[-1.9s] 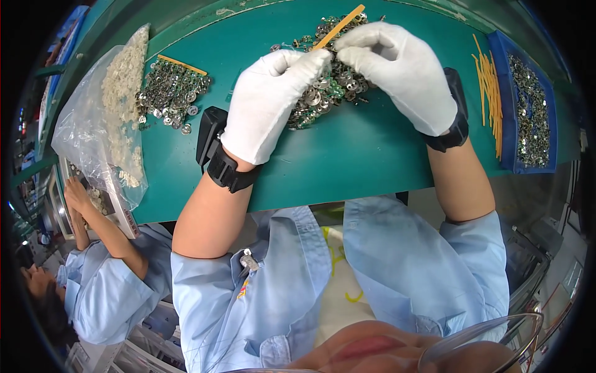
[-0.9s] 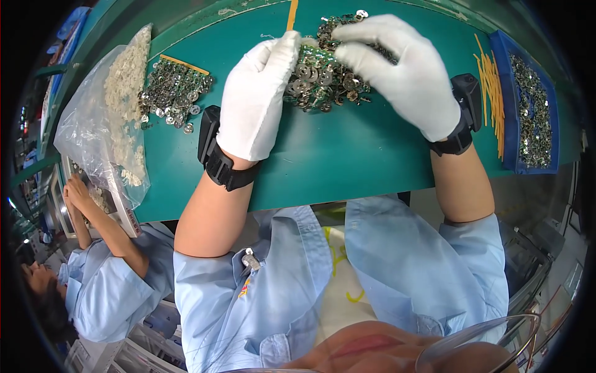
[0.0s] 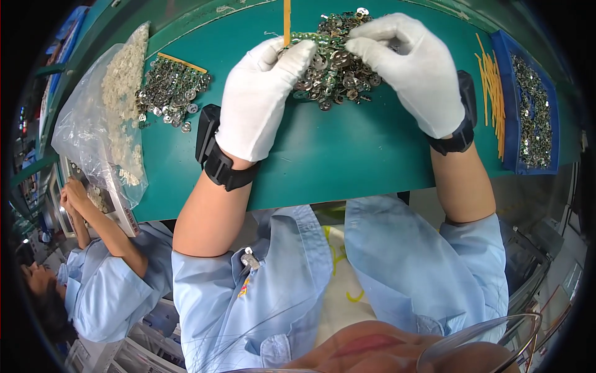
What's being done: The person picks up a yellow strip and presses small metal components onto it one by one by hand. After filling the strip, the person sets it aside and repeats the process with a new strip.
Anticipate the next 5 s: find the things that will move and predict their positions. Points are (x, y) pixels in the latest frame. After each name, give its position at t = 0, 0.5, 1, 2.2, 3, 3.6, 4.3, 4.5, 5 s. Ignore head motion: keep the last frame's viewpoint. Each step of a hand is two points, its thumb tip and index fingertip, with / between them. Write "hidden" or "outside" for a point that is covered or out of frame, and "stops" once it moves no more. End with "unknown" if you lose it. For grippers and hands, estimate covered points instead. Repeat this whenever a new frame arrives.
yellow edge strip: (287, 22) (314, 27) (302, 26) (351, 33) (361, 24) (296, 17) (300, 20) (299, 20) (319, 23)
partial green circuit panel with metal discs: (317, 65) (331, 85) (326, 73) (335, 95) (339, 82) (319, 60) (324, 68) (324, 67) (335, 79)
left hand: (311, 46)/(316, 50) (329, 66)/(334, 69) (320, 59)/(326, 55) (331, 67)/(335, 74) (322, 57)/(338, 66) (284, 36)/(307, 47) (311, 52)/(326, 54) (311, 50)/(322, 48) (319, 64)/(327, 61)
right hand: (360, 44)/(355, 42) (348, 58)/(343, 53) (358, 46)/(359, 40) (351, 52)/(348, 51) (351, 48)/(350, 49) (357, 37)/(356, 28) (350, 52)/(346, 47) (353, 50)/(347, 43) (350, 57)/(347, 59)

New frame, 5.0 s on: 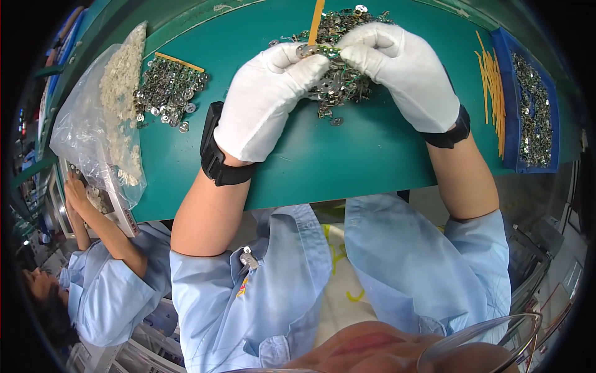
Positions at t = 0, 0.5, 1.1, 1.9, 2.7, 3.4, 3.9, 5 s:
yellow edge strip: (317, 21) (320, 17) (338, 25) (321, 22) (356, 33) (331, 19) (296, 14) (288, 22)
partial green circuit panel with metal discs: (333, 76) (329, 70) (336, 90) (335, 78) (347, 104) (324, 71) (312, 60) (322, 64)
left hand: (317, 61)/(325, 59) (311, 52)/(319, 51) (319, 64)/(323, 73) (317, 62)/(321, 54) (335, 76)/(334, 58) (311, 50)/(308, 42) (289, 35)/(301, 31) (309, 50)/(319, 44)
right hand: (348, 54)/(345, 56) (343, 49)/(341, 37) (342, 66)/(340, 63) (355, 51)/(346, 51) (345, 64)/(337, 66) (446, 26)/(434, 5) (346, 52)/(341, 50) (354, 46)/(356, 46)

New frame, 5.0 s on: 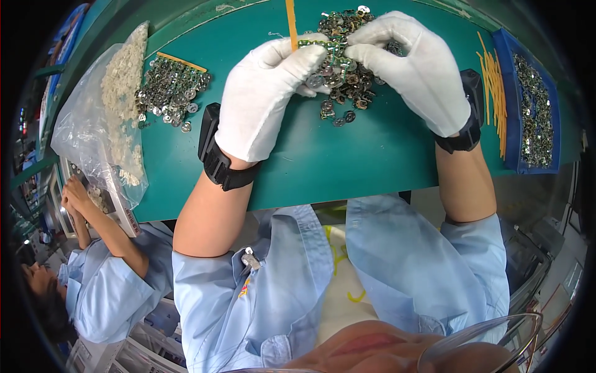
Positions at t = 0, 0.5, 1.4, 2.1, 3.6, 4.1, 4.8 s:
yellow edge strip: (292, 22) (310, 28) (322, 30) (321, 26) (292, 21) (302, 23) (320, 26)
partial green circuit panel with metal discs: (326, 65) (333, 80) (341, 86) (339, 89) (324, 75) (321, 78) (331, 88)
left hand: (313, 51)/(323, 45) (324, 64)/(336, 59) (329, 69)/(330, 78) (323, 62)/(324, 75) (305, 49)/(312, 60) (313, 54)/(317, 65) (320, 62)/(324, 70)
right hand: (358, 47)/(359, 47) (349, 62)/(346, 62) (347, 64)/(342, 60) (342, 62)/(341, 50) (347, 64)/(343, 68) (342, 65)/(338, 64) (339, 73)/(336, 75)

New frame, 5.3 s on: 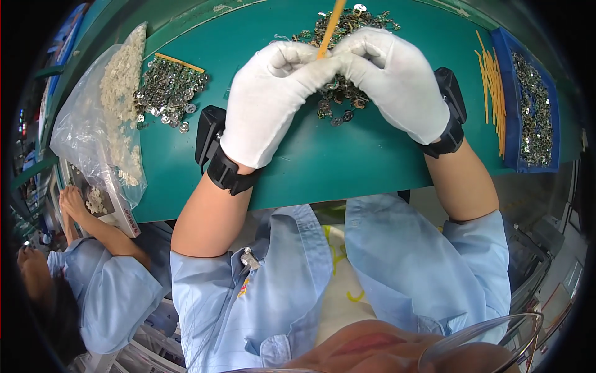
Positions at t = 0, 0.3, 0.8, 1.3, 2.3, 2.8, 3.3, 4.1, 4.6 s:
yellow edge strip: (332, 26) (308, 27) (361, 34) (408, 8) hidden hidden hidden hidden hidden
full green circuit panel with metal discs: (170, 89) (170, 89) (170, 89) (170, 89) (160, 96) (179, 92) (294, 53) (287, 119) (278, 87)
yellow edge strip: (179, 62) (179, 62) (179, 62) (179, 62) (176, 62) (257, 30) (351, 26) (342, 113) (329, 68)
yellow edge strip: hidden hidden hidden hidden hidden hidden outside (251, 42) (227, 41)
left hand: (325, 58)/(324, 65) (322, 65)/(324, 67) (335, 75)/(327, 68) (319, 53)/(315, 43) (189, 87)/(168, 75) (231, 96)/(214, 65) (258, 18)/(271, 13) (268, 28)/(299, 33) (248, 24)/(277, 28)
right hand: (337, 63)/(338, 65) (335, 63)/(330, 71) (382, 32)/(364, 27) (456, 3)/(437, 5) (418, 27)/(417, 19) (342, 21)/(313, 29) outside (342, 40)/(337, 50) (325, 52)/(330, 59)

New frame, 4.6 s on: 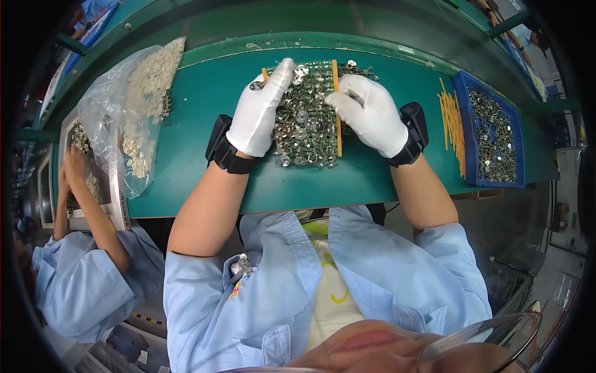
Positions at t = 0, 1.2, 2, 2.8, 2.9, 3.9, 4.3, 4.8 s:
full green circuit panel with metal discs: (305, 114) (310, 94) (298, 89) (302, 87) (305, 87) (285, 84) (316, 108) (317, 128)
yellow edge strip: (337, 108) (343, 87) (329, 81) (446, 112) (447, 111) hidden hidden hidden
yellow edge strip: (264, 75) (271, 52) (257, 48) (257, 45) (260, 45) (319, 84) (339, 145) (331, 149)
left hand: (283, 65)/(300, 73) (276, 62)/(310, 67) (265, 59)/(297, 56) (266, 57)/(291, 62) (270, 56)/(294, 63) (252, 49)/(300, 49) (294, 67)/(308, 81) (296, 69)/(325, 84)
right hand: (333, 98)/(335, 103) (334, 96)/(337, 103) (324, 111)/(328, 122) (442, 107)/(449, 114) (446, 115)/(454, 122) (336, 101)/(324, 100) (348, 76)/(349, 85) (345, 92)/(336, 104)

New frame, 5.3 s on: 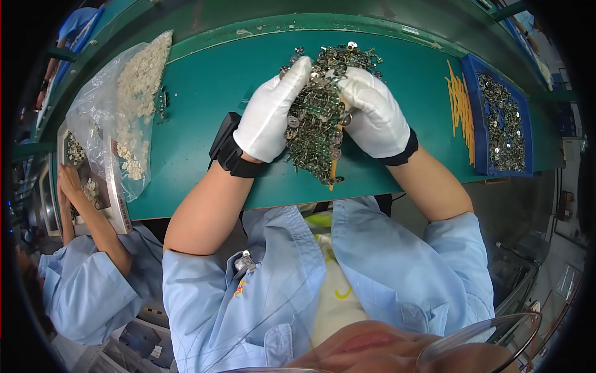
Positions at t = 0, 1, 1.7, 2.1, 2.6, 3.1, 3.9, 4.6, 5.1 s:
full green circuit panel with metal discs: (315, 125) (289, 103) (280, 95) (293, 91) (299, 95) (282, 86) (259, 94) (251, 87) (251, 87)
yellow edge strip: (337, 145) (318, 103) (304, 96) (316, 84) (322, 84) (377, 53) (383, 84) (354, 127) (463, 106)
left hand: (299, 60)/(323, 81) (265, 48)/(280, 71) (246, 44)/(263, 57) (255, 47)/(286, 60) (264, 52)/(296, 60) (253, 42)/(261, 51) (253, 56)/(228, 48) (316, 88)/(329, 94) (330, 101)/(319, 84)
right hand: (341, 83)/(334, 96) (313, 101)/(325, 111) (309, 112)/(319, 120) (318, 105)/(324, 110) (326, 96)/(325, 115) (370, 65)/(380, 79) (379, 100)/(387, 113) (376, 149)/(378, 168) (465, 109)/(474, 118)

